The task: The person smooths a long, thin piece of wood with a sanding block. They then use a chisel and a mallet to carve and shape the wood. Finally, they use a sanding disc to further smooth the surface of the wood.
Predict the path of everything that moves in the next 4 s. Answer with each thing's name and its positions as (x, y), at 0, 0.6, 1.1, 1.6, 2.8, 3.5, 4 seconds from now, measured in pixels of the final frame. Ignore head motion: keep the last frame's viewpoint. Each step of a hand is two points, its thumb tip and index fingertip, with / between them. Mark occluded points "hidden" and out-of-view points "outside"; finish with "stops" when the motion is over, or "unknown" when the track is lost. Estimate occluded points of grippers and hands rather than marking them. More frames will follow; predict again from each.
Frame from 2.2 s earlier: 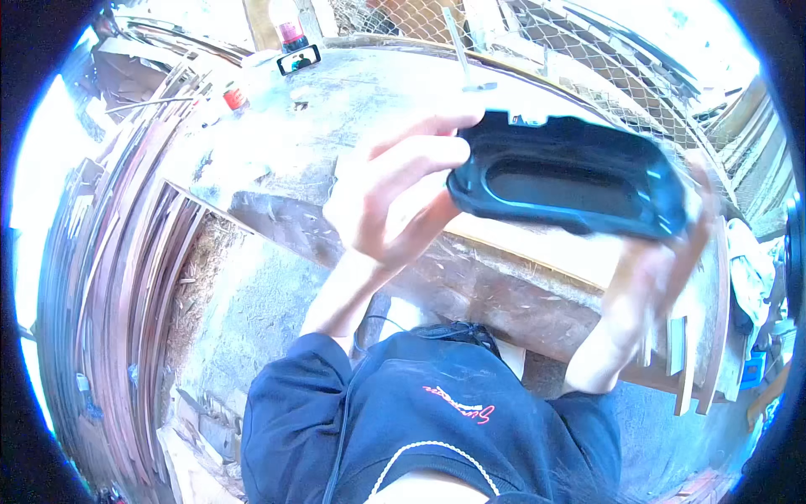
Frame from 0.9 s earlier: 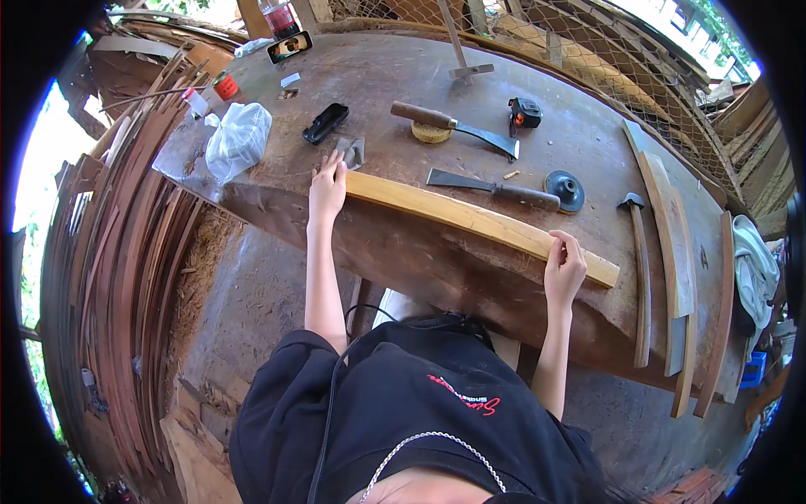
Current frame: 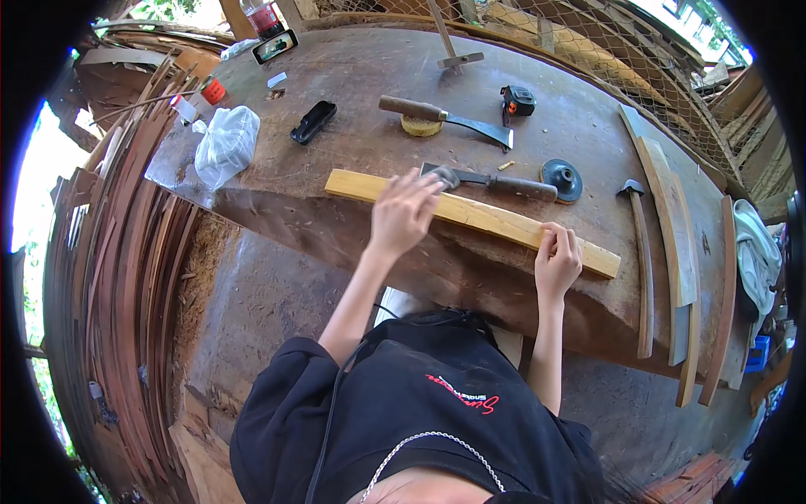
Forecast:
gray piece of sandpaper: (435, 180) (379, 169) (387, 175) (476, 207) (413, 184) (390, 180) (396, 181)
left hand: (434, 198)/(438, 183) (384, 191)/(383, 168) (387, 200)/(393, 177) (456, 234)/(469, 209) (450, 215)/(434, 181) (390, 199)/(400, 184) (388, 198)/(405, 183)

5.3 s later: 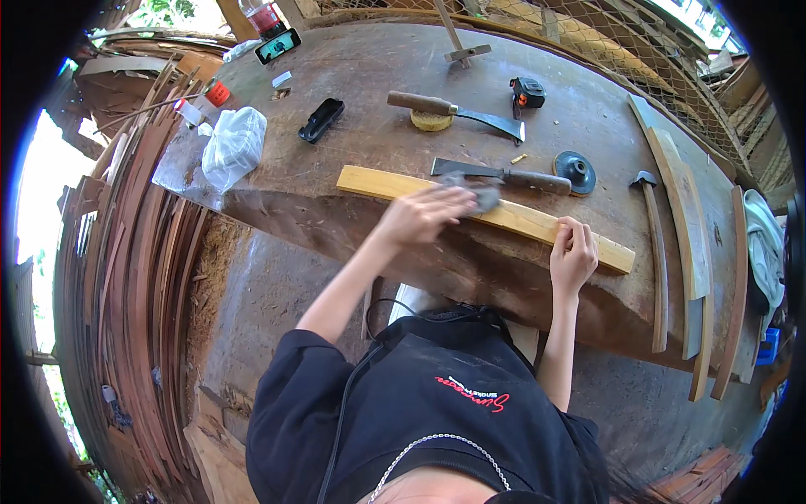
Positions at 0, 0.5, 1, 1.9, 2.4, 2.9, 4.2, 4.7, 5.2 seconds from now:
gray piece of sandpaper: (472, 197) (517, 206) (440, 184) (517, 206) (479, 195) (397, 174) (500, 203) (510, 204) (374, 166)
left hand: (451, 218)/(473, 203) (497, 233)/(519, 215) (433, 209)/(451, 191) (501, 232)/(523, 214) (462, 219)/(486, 204) (397, 203)/(417, 183) (478, 247)/(505, 217) (505, 247)/(522, 215) (397, 195)/(391, 166)

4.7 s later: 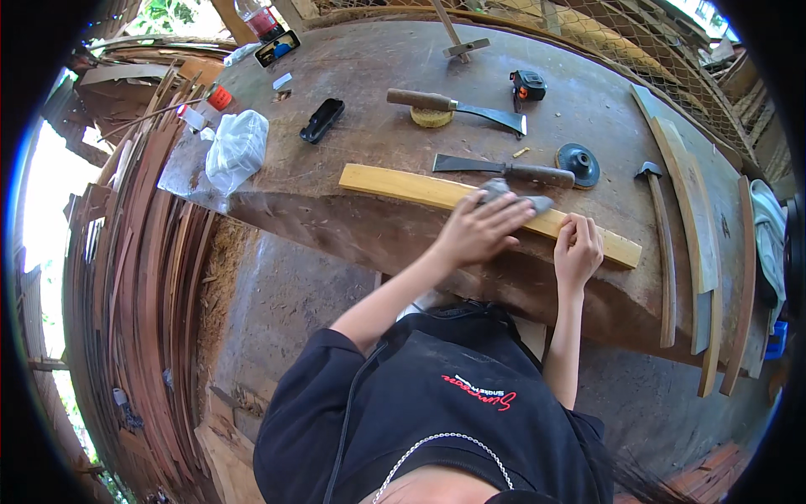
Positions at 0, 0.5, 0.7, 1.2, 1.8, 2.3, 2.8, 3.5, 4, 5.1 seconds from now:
gray piece of sandpaper: (514, 199) (376, 164) (475, 186) (374, 156) (353, 156) (362, 155) (404, 175) (453, 182) (399, 174) (511, 205)
left hand: (511, 242)/(527, 210) (400, 192)/(393, 163) (491, 228)/(491, 190) (399, 180)/(387, 153) (377, 175)/(367, 152) (364, 183)/(366, 159) (419, 193)/(433, 179) (460, 209)/(479, 198) (410, 193)/(430, 178) (506, 227)/(531, 219)

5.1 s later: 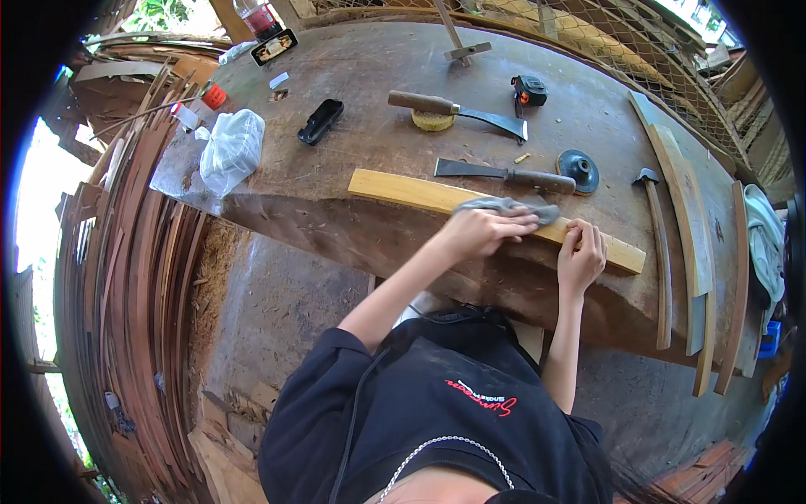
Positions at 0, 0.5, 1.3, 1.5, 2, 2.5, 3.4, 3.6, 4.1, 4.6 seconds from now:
gray piece of sandpaper: (510, 210) (498, 204) (519, 213) (472, 199) (507, 213) (387, 170) (474, 199) (465, 197) (468, 193) (340, 173)
long yellow wooden plank: (499, 213) (498, 212) (498, 213) (500, 214) (497, 212) (499, 212) (474, 206) stops
left hand: (505, 232)/(530, 224) (499, 231)/(525, 221) (516, 238)/(540, 228) (465, 223)/(491, 215) (510, 234)/(530, 221) (402, 189)/(411, 173) (481, 222)/(494, 208) (472, 221)/(485, 205) (482, 214)/(493, 198) (370, 182)/(375, 169)
right hand: (578, 227)/(572, 226) (575, 228)/(571, 225) (576, 226)/(571, 225) (577, 228)/(572, 226) (576, 226)/(570, 225) (574, 223)/(573, 214) (519, 219)/(532, 204) (523, 219)/(534, 203) (540, 215)/(545, 195) (541, 217)/(544, 201)

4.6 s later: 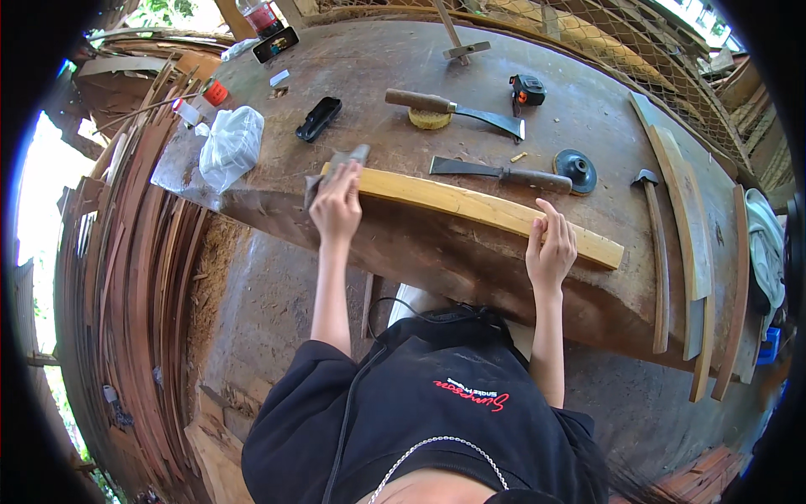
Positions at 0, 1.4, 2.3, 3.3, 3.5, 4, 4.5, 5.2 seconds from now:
gray piece of sandpaper: (338, 170) (396, 179) (400, 178) (405, 195) (407, 184) (426, 189) (538, 248) (496, 202)
left hand: (367, 180)/(373, 167) (408, 189)/(416, 182) (414, 194)/(417, 178) (424, 193)/(428, 179) (419, 196)/(425, 179) (403, 168)/(430, 161) (520, 251)/(524, 227) (423, 190)/(415, 171)
right hand: (538, 216)/(541, 200) (534, 217)/(532, 216) (536, 219)/(533, 217) (536, 220)/(533, 216) (537, 220)/(534, 216) (530, 228)/(519, 212) (565, 244)/(546, 226) (486, 223)/(494, 209)

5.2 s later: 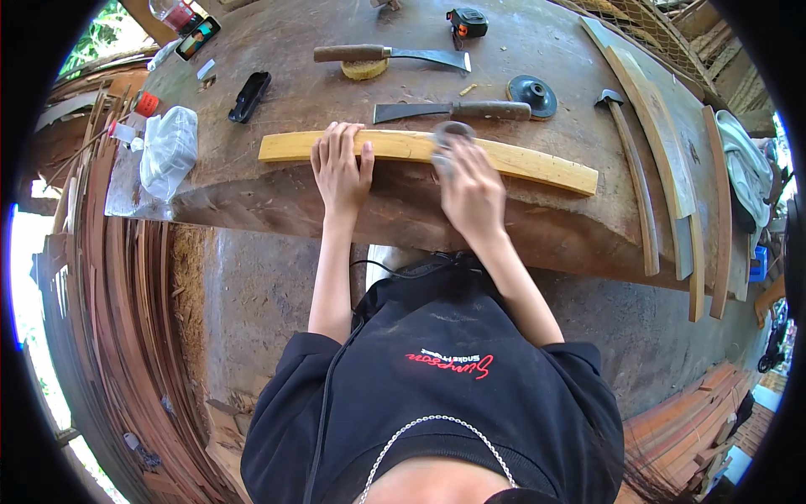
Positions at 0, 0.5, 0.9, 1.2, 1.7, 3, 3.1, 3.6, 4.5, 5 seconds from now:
gray piece of sandpaper: (451, 141) (410, 129) (538, 151) (447, 142) (428, 147) (463, 155) (540, 147) (480, 135) (418, 133) (445, 133)
left hand: (370, 143)/(358, 126) (385, 154)/(353, 122) (385, 155)/(354, 124) (384, 155)/(353, 125) (396, 174)/(372, 142) (389, 173)/(359, 147) (392, 174)/(360, 148) (392, 170)/(363, 144) (396, 166)/(371, 136) (395, 168)/(373, 137)
right hand: (444, 164)/(451, 148) (406, 156)/(412, 140) (522, 161)/(533, 151) (443, 167)/(452, 150) (435, 167)/(442, 152) (464, 173)/(467, 157) (533, 163)/(537, 150) (475, 152)/(481, 135) (411, 155)/(420, 135) (441, 144)/(449, 126)

